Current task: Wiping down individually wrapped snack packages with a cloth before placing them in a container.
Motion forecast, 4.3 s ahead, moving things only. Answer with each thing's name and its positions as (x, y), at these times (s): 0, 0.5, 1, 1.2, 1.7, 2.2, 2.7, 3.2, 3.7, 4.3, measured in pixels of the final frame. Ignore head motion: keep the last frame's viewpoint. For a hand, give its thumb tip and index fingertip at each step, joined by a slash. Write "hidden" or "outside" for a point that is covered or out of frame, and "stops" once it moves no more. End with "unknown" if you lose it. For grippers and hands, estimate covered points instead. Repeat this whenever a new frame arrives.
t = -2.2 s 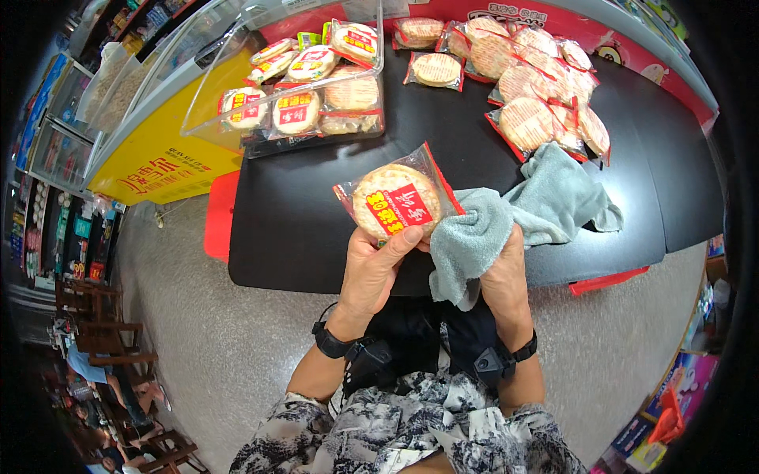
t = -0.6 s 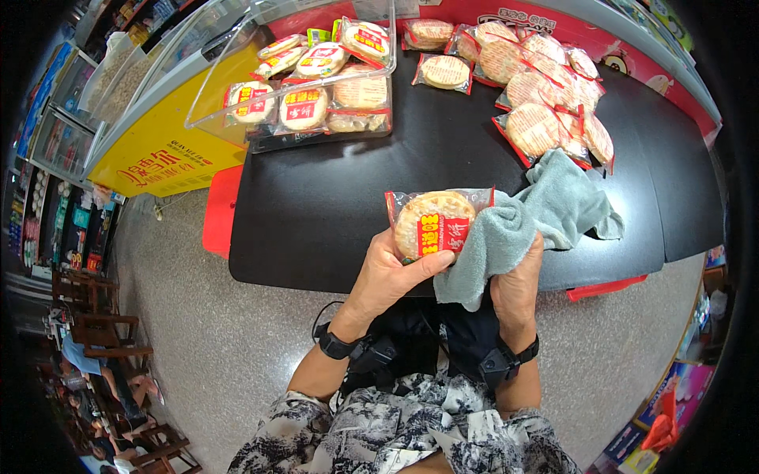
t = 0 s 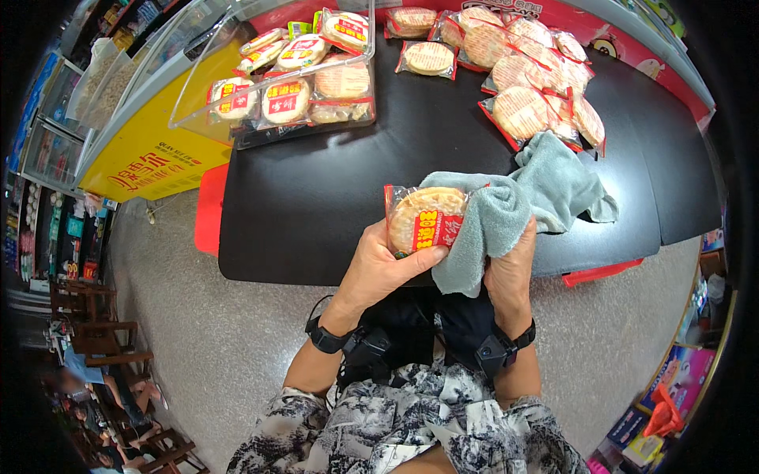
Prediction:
wrapped round rice cracker pack: (426, 220) (421, 199) (389, 191) (386, 191) (382, 189) (396, 196) (422, 216) (431, 220) (438, 209) (409, 208)
gray-green cloth: (517, 199) (517, 199) (502, 203) (500, 203) (501, 202) (509, 201) stops
left hand: (443, 252)/(440, 219) (420, 233)/(416, 205) (403, 221)/(390, 188) (405, 222)/(393, 189) (397, 217)/(388, 188) (404, 224)/(392, 192) (434, 245)/(427, 212) (441, 249)/(434, 216) (434, 238)/(426, 211) (415, 225)/(404, 198)
right hand: (488, 206)/(488, 193) (489, 209)/(487, 195) (448, 227)/(449, 206) (447, 227)/(449, 209) (449, 227)/(452, 207) (473, 218)/(473, 191) (471, 224)/(468, 199) (488, 212)/(480, 195) (505, 205)/(497, 192) (478, 216)/(477, 198)

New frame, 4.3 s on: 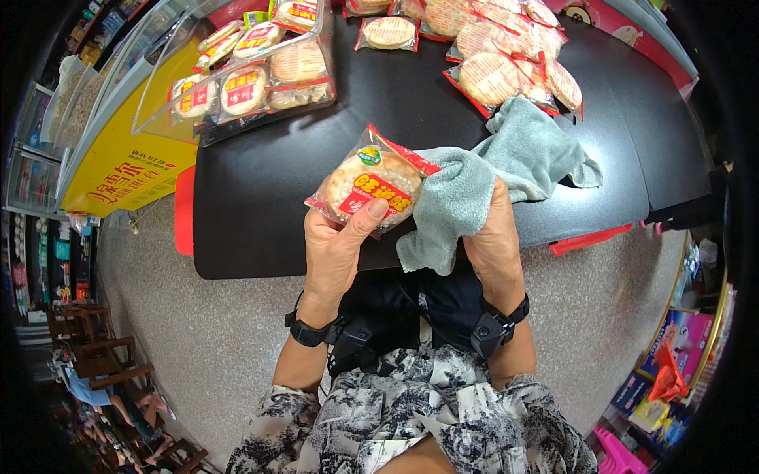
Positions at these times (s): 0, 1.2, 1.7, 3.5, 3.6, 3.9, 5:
wrapped round rice cracker pack: (374, 186) (397, 206) (398, 207) (384, 154) (386, 154) (394, 164) (406, 176)
left hand: (381, 203)/(368, 176) (416, 227)/(406, 199) (414, 229)/(408, 200) (331, 191)/(369, 171) (335, 192)/(372, 174) (348, 196)/(386, 182) (399, 218)/(413, 194)
right hand: (446, 187)/(444, 168) (447, 195)/(436, 172) (457, 185)/(452, 170) (395, 210)/(419, 160) (398, 207)/(422, 160) (426, 182)/(442, 148) (433, 173)/(443, 143)

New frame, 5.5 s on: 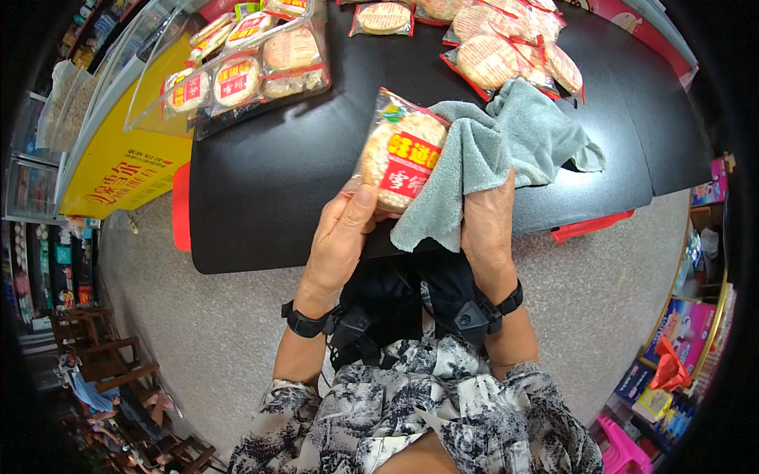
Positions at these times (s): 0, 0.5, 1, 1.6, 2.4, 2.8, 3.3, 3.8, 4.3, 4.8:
wrapped round rice cracker pack: (404, 155) (372, 135) (416, 116) (362, 134) (348, 153) (369, 158) (383, 149) (397, 147) (401, 162) (390, 140)
gray-green cloth: (491, 146) (480, 156) (484, 152) (458, 160) (419, 163) (458, 151) (469, 161) (448, 189) (423, 212) (465, 170)
left hand: (364, 187)/(395, 176) (323, 177)/(362, 152) (350, 176)/(322, 134) (377, 185)/(331, 127) (351, 183)/(364, 146) (336, 180)/(368, 151) (360, 170)/(369, 127) (375, 157)/(383, 115) (383, 171)/(396, 118) (390, 174)/(376, 126)
right hand: (466, 148)/(471, 130) (421, 178)/(426, 141) (431, 164)/(430, 151) (397, 191)/(400, 154) (376, 206)/(378, 148) (412, 169)/(421, 129) (452, 174)/(453, 139) (378, 205)/(375, 164) (373, 221)/(377, 180) (487, 162)/(472, 136)

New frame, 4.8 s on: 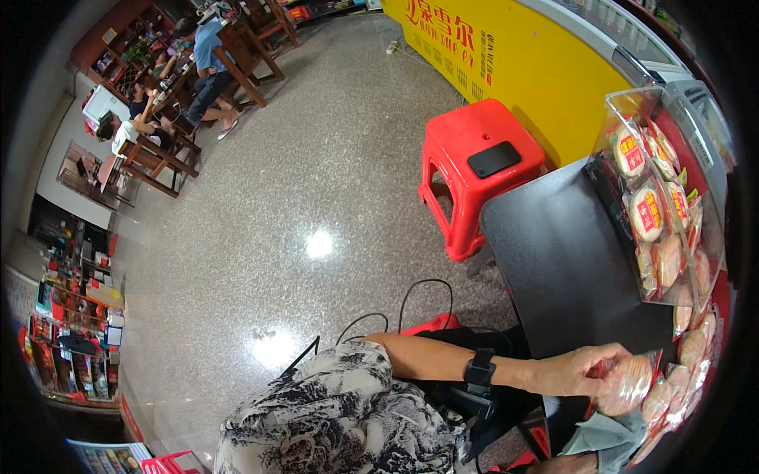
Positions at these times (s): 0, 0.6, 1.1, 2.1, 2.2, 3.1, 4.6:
wrapped round rice cracker pack: (625, 384) (607, 391) (609, 411) (606, 420) (606, 419) (606, 423) (620, 398)
gray-green cloth: (610, 437) (612, 418) (619, 435) (621, 442) (621, 443) (614, 449) hidden
left hand: (608, 395)/(630, 365) (597, 409)/(631, 374) (586, 420)/(624, 399) (579, 434)/(610, 411) (579, 433)/(604, 415) (587, 435)/(602, 423) (609, 405)/(622, 394)
right hand: (618, 452)/(625, 431) (615, 429)/(626, 390) (614, 458)/(628, 432) (632, 440)/(644, 420) (628, 445)/(639, 425) (609, 452)/(629, 427) unknown

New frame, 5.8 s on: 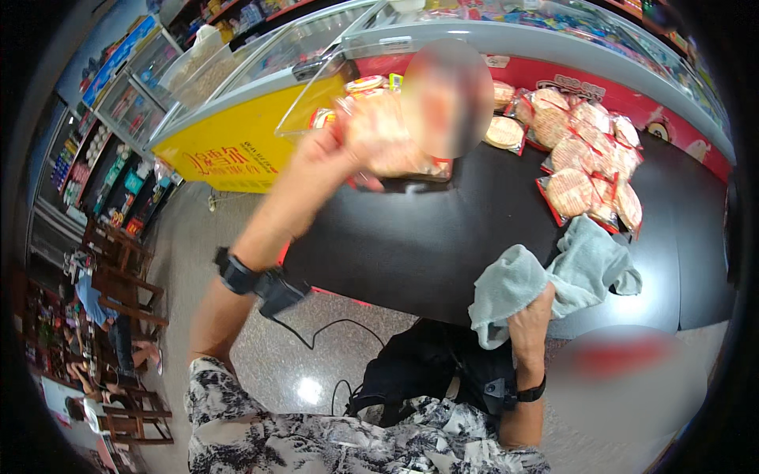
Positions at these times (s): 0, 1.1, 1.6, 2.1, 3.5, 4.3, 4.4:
wrapped round rice cracker pack: (384, 133) (399, 106) stops
wrapped round rice cracker pack: (504, 133) (504, 133) (499, 133) (513, 202) (465, 248) (482, 260) (481, 258)
left hand: (376, 144)/(383, 134) (524, 152)/(513, 120) (510, 152)/(502, 127) (492, 190)/(498, 186) (450, 262)/(455, 239) (478, 287)/(479, 259) (476, 283)/(476, 257)
right hand: (508, 278)/(512, 265) (498, 280)/(498, 265) (499, 281)/(502, 264) (504, 279)/(508, 264) (508, 291)/(537, 264) (512, 282)/(522, 261) (511, 275)/(517, 254)

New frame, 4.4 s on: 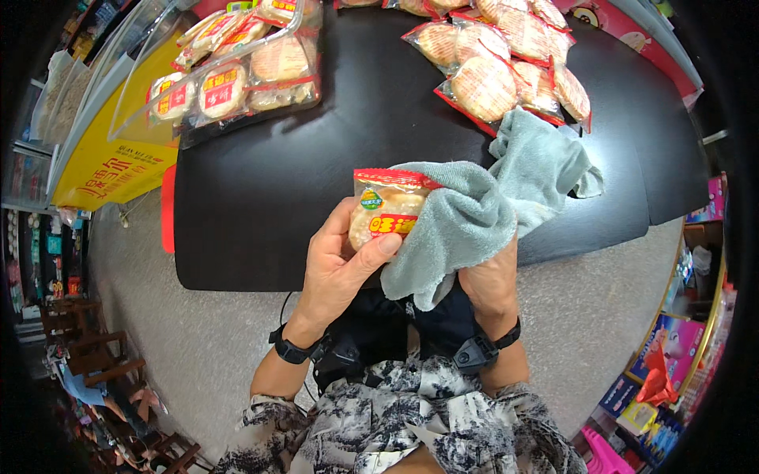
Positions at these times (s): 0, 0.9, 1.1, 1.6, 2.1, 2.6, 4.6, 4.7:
gray-green cloth: (489, 205) (485, 203) (490, 203) (505, 191) (508, 193) (507, 195) (491, 200) (489, 199)
wrapped round rice cracker pack: (389, 214) (379, 228) (378, 226) (378, 224) (382, 231) (381, 223) (314, 192) (313, 191)
left hand: (394, 239)/(387, 199) (387, 247)/(374, 220) (387, 249)/(377, 217) (389, 246)/(384, 214) (400, 252)/(392, 224) (401, 251)/(395, 218) (325, 212)/(302, 174) (323, 212)/(301, 174)
right hand: (441, 216)/(442, 182) (412, 251)/(413, 204) (412, 247)/(411, 198) (434, 225)/(423, 209) (412, 232)/(411, 196) (407, 238)/(405, 207) (400, 219)/(406, 200) (400, 219)/(404, 200)

